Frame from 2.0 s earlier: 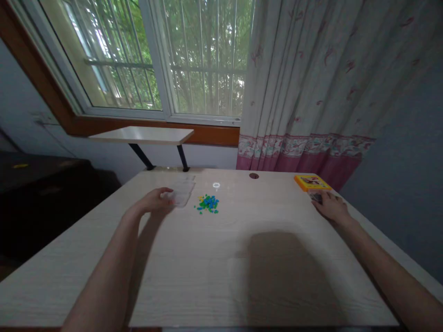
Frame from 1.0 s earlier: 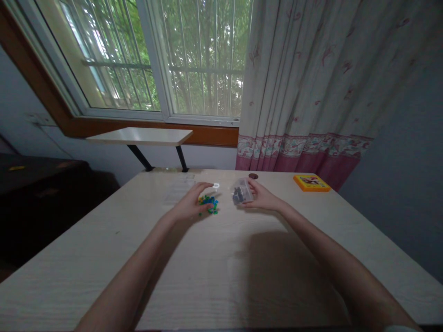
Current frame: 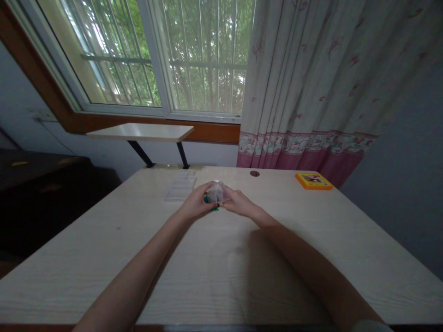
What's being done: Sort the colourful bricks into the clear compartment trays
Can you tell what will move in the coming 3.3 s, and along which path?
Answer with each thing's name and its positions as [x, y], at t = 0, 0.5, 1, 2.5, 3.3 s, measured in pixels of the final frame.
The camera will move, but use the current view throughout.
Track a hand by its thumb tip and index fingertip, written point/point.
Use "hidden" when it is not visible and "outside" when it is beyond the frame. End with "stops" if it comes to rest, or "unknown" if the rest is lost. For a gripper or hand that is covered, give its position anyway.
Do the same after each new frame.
orange plastic box with yellow label: [314, 181] [314, 181] [314, 181] [279, 205] [239, 183]
small clear plastic tray: [211, 193] [207, 189] [217, 184] [175, 208] [168, 207]
left hand: [217, 204]/[217, 185] [207, 197]/[210, 186] [217, 199]/[220, 196] [165, 210]/[168, 202] [210, 206]/[212, 194]
right hand: [222, 204]/[217, 185] [230, 200]/[224, 187] [221, 199]/[226, 183] [271, 220]/[267, 200] [241, 208]/[236, 168]

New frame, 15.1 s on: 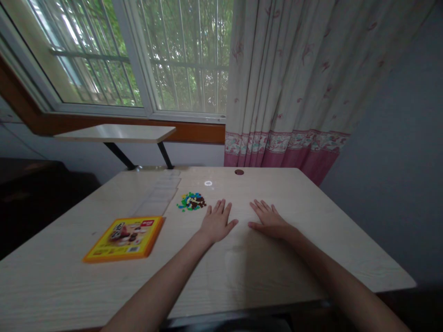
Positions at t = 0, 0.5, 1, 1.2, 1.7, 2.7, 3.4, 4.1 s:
pile of colourful bricks: [192, 201] [192, 201] [192, 201] [192, 201] [192, 201] [192, 201] [199, 201] [212, 205]

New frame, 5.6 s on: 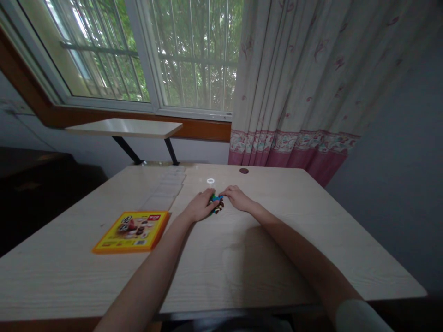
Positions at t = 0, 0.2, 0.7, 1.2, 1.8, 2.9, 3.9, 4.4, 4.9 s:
orange plastic box with yellow label: [134, 231] [134, 231] [134, 231] [134, 231] [134, 231] [134, 231] [139, 231] [142, 231] [188, 202]
pile of colourful bricks: [217, 203] [219, 202] [226, 207] [235, 215] [237, 219] [241, 223] [233, 223] stops
left hand: [218, 202]/[217, 193] [224, 205]/[221, 196] [231, 214]/[229, 199] [240, 224]/[240, 207] [241, 220]/[242, 206] [245, 220]/[244, 210] unknown
right hand: [228, 195]/[219, 196] [229, 199]/[220, 199] [236, 211]/[229, 207] [247, 220]/[241, 214] [249, 216]/[244, 212] [248, 221]/[246, 220] [249, 217]/[247, 217] stops

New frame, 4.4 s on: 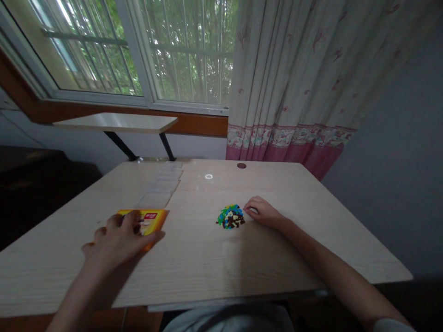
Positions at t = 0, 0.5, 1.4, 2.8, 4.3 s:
orange plastic box with yellow label: [138, 227] [185, 197] [205, 186] [203, 188] [200, 188]
left hand: [160, 227]/[136, 215] [196, 205]/[185, 185] [196, 200]/[191, 185] [192, 204]/[192, 203] [162, 178]/[153, 174]
right hand: [246, 211]/[244, 212] [246, 211]/[244, 212] [233, 198]/[231, 192] [214, 176]/[220, 176] [238, 186]/[235, 186]

